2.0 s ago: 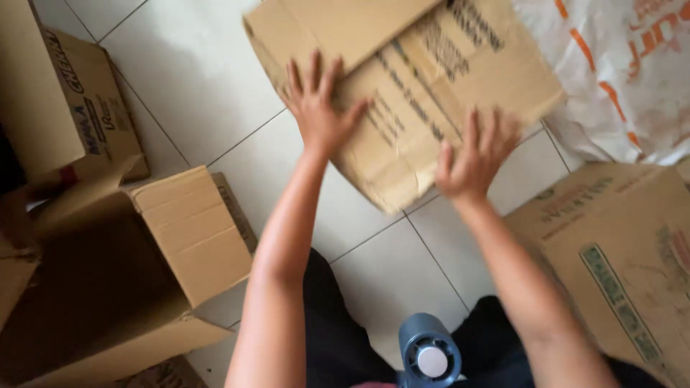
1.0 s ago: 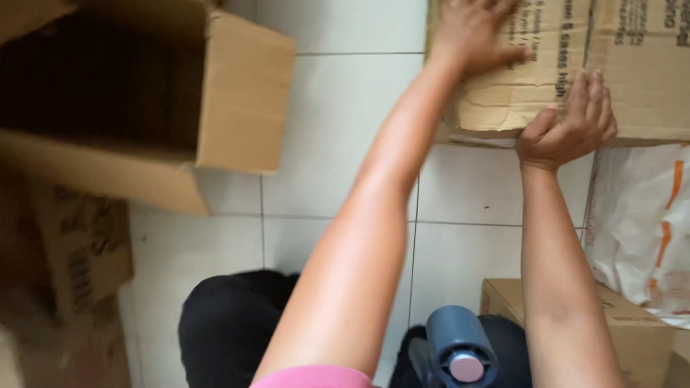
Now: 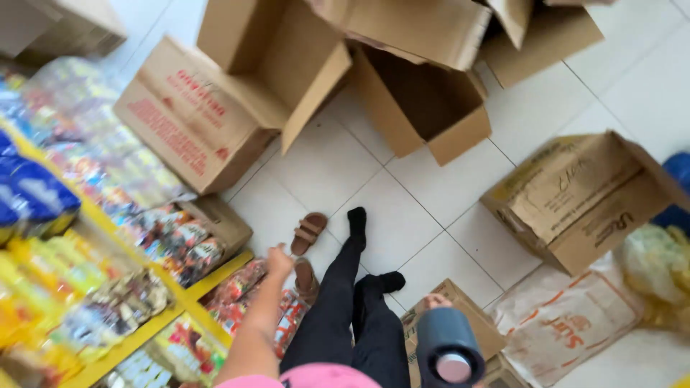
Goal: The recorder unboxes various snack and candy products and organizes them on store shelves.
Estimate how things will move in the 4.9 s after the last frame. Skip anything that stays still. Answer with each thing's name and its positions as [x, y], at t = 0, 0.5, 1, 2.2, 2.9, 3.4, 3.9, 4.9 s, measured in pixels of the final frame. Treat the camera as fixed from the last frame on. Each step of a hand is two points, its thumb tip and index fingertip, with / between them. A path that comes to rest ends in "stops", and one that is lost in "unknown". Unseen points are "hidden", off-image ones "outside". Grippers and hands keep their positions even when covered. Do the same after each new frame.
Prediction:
left hand: [289, 256]/[283, 242] [313, 232]/[346, 231] [221, 183]/[253, 165] [204, 147]/[221, 121] [257, 295]/[259, 292] outside outside outside
right hand: [429, 297]/[427, 296] [336, 248]/[338, 230] [225, 219]/[225, 183] [208, 128]/[208, 110] [253, 260]/[248, 244] [313, 273]/[302, 267] [338, 313]/[336, 307] [254, 342]/[254, 337]

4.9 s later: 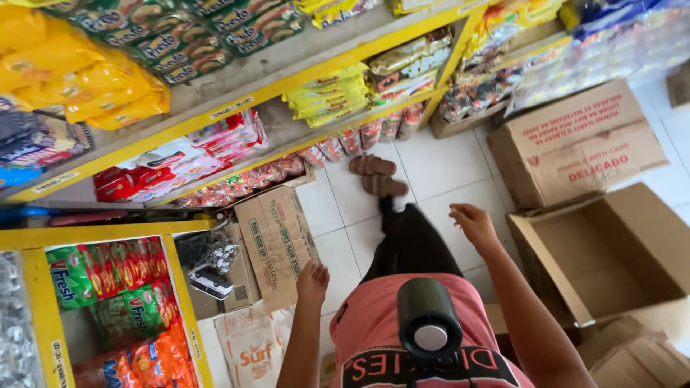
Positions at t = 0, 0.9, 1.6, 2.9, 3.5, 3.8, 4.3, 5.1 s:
yellow Bingo cookie packs: hidden hidden hidden [116, 4] [159, 53] [267, 161] [424, 266] [456, 254]
left hand: [308, 259]/[314, 263] [304, 243]/[280, 249] [318, 153]/[318, 133] outside [43, 111]/[40, 95] [213, 190]/[192, 162] [413, 267]/[416, 254] [464, 245]/[459, 235]
right hand: [453, 213]/[450, 207] [459, 186]/[454, 177] [435, 77]/[445, 26] outside [174, 89]/[170, 69] [287, 188]/[302, 158] [445, 299]/[453, 290] [477, 263]/[479, 264]

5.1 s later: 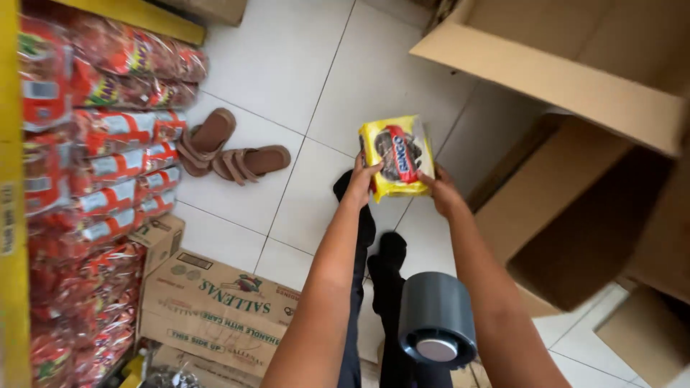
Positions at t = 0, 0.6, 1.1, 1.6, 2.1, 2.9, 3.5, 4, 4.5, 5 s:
yellow Bingo cookie packs: [397, 156] [418, 150] [424, 161] stops
left hand: [382, 162]/[370, 147] [403, 165]/[376, 146] [314, 274]/[303, 273] outside unknown
right hand: [418, 170]/[424, 160] [434, 167]/[437, 157] [449, 244]/[446, 236] outside unknown

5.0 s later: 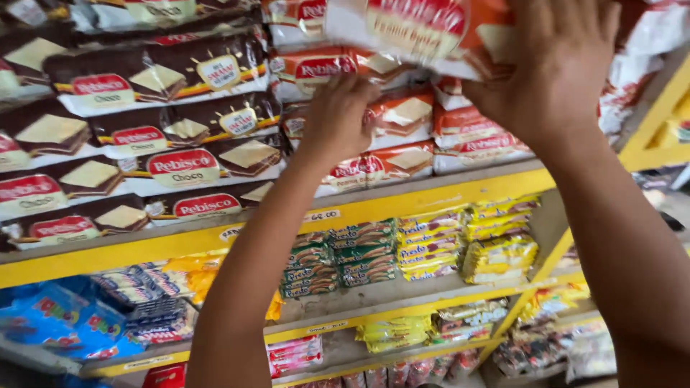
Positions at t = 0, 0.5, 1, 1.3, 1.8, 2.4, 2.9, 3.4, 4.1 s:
orange Rebisco Peanut Butter pack: [431, 27] [528, 91] [619, 245] outside outside outside outside outside outside
orange Rebisco Peanut Butter pack: [361, 92] [375, 99] [495, 232] outside outside outside outside outside outside
left hand: [375, 123]/[374, 92] [379, 129]/[362, 74] [502, 271]/[474, 203] outside outside outside outside outside outside
right hand: [483, 73]/[508, 15] [511, 136]/[569, 96] [552, 346]/outside outside outside outside outside outside outside

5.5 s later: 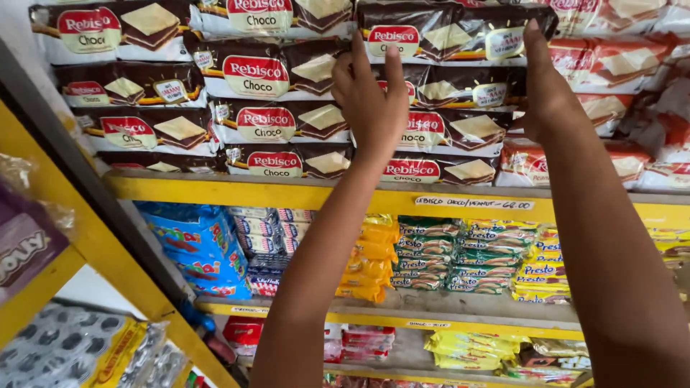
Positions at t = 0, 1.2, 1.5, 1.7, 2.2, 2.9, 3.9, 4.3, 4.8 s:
stack of brown Rebisco Choco packs: [447, 81] [465, 94] [470, 94] [467, 97] outside outside outside outside outside
left hand: [398, 55]/[356, 33] [415, 88]/[360, 60] [418, 85]/[365, 59] [428, 87]/[359, 60] outside/[584, 191] outside outside outside outside
right hand: [531, 26]/[513, 53] [572, 60]/[562, 47] [559, 77]/[550, 69] [568, 79]/[557, 75] outside outside outside outside outside

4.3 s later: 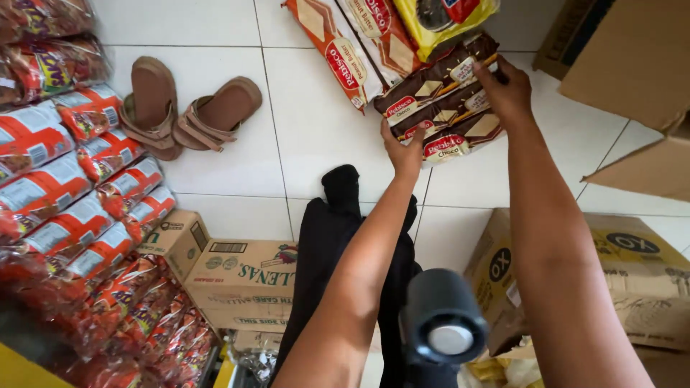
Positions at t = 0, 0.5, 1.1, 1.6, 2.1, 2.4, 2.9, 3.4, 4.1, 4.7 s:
stack of brown Rebisco Choco packs: [444, 100] [440, 109] [430, 141] [430, 141] hidden hidden hidden hidden hidden hidden
left hand: [424, 124]/[386, 116] [407, 141]/[367, 139] [316, 267]/[303, 250] [212, 375]/[228, 340] outside unknown
right hand: [474, 66]/[491, 58] [475, 110]/[493, 105] [533, 254]/[526, 246] [533, 385]/[511, 334] unknown

